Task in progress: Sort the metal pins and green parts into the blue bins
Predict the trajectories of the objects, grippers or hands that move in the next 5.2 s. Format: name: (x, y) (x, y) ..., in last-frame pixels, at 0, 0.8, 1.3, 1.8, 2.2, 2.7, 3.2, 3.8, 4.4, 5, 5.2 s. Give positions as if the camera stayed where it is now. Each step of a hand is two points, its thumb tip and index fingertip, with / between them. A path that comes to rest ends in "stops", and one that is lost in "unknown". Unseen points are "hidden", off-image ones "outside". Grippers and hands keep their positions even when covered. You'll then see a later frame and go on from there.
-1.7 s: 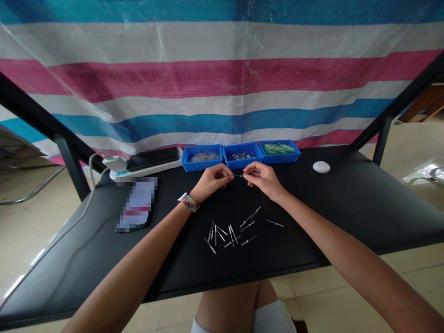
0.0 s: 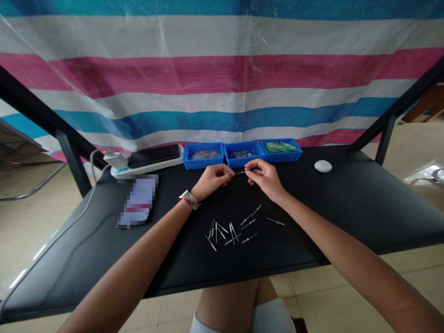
thin metal pin: (240, 173) (239, 173) (240, 173) (252, 154) hidden hidden hidden hidden hidden hidden hidden
thin metal pin: (256, 211) (256, 211) (256, 211) (256, 211) (256, 211) (252, 201) (240, 178) stops
right hand: (244, 172)/(246, 168) (242, 174)/(245, 172) (243, 174)/(246, 171) (254, 153)/(256, 156) (253, 194)/(251, 190) (260, 200)/(258, 201) (244, 177)/(247, 177) (244, 173)/(247, 173) stops

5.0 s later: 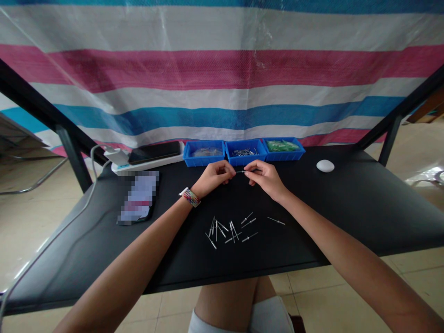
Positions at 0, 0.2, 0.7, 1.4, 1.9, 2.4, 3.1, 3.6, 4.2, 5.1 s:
thin metal pin: (241, 171) (241, 173) (241, 173) (240, 173) (257, 147) hidden hidden hidden hidden hidden
thin metal pin: (248, 217) (248, 217) (248, 217) (248, 217) (248, 217) (248, 217) (241, 191) (243, 172) stops
right hand: (244, 173)/(246, 171) (244, 173)/(246, 172) (244, 173)/(246, 170) (243, 175)/(245, 172) (257, 151)/(260, 151) (248, 198)/(247, 196) (243, 200)/(244, 198) (247, 174)/(251, 172) (246, 172)/(247, 171) (245, 172)/(248, 168)

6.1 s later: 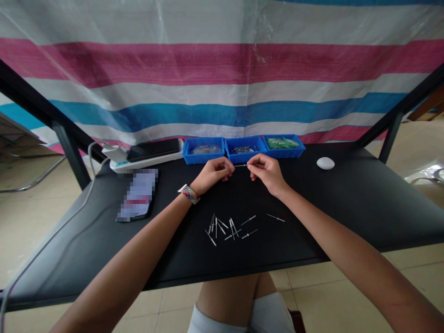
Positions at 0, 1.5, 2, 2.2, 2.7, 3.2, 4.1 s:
thin metal pin: (234, 228) (234, 227) (238, 218) (240, 211) (234, 167) (237, 165) (238, 165)
left hand: (234, 171)/(233, 171) (229, 219)/(233, 219) (230, 213)/(232, 215) (233, 207)/(234, 209) (232, 165)/(228, 172) (236, 166)/(232, 169) (235, 165)/(232, 172)

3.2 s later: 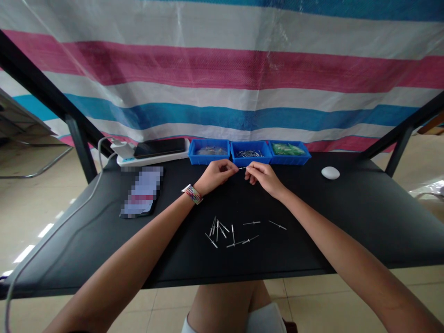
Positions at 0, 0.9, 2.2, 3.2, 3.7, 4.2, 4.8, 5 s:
thin metal pin: (252, 222) (252, 222) (252, 222) (251, 223) (243, 194) (243, 179) (244, 176) (245, 175)
left hand: (240, 170)/(236, 173) (240, 169)/(236, 175) (238, 172)/(236, 175) (238, 173)/(237, 176) (241, 176)/(239, 183) (240, 181)/(237, 186) (241, 178)/(238, 183) (241, 178)/(238, 182)
right hand: (245, 167)/(247, 175) (246, 171)/(247, 171) (247, 170)/(247, 171) (253, 225)/(254, 218) (242, 198)/(245, 196) (243, 180)/(246, 177) (247, 176)/(248, 176) (247, 174)/(248, 177)

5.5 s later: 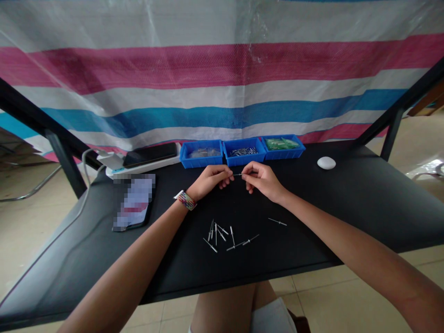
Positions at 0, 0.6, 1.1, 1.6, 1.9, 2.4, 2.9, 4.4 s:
thin metal pin: (232, 236) (232, 236) (232, 236) (232, 236) (232, 236) (232, 236) (232, 236) (236, 206)
right hand: (239, 177)/(244, 175) (241, 175)/(246, 174) (243, 175)/(247, 174) (243, 173)/(244, 172) (242, 175)/(244, 172) (241, 175)/(242, 174) (241, 175)/(244, 173) (241, 201)/(239, 203)

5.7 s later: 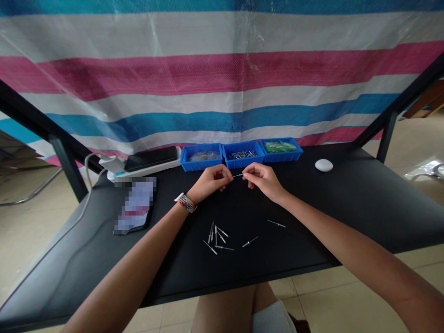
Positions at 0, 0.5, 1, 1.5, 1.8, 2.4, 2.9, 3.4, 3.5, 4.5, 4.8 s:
left hand: (236, 180)/(231, 179) (234, 177)/(232, 180) (234, 179)/(232, 180) (235, 178)/(233, 181) (235, 178)/(232, 180) (236, 179)/(233, 180) (234, 179)/(232, 180) (236, 180)/(229, 179) (236, 180)/(229, 179) (235, 174)/(232, 181) (234, 171)/(231, 181)

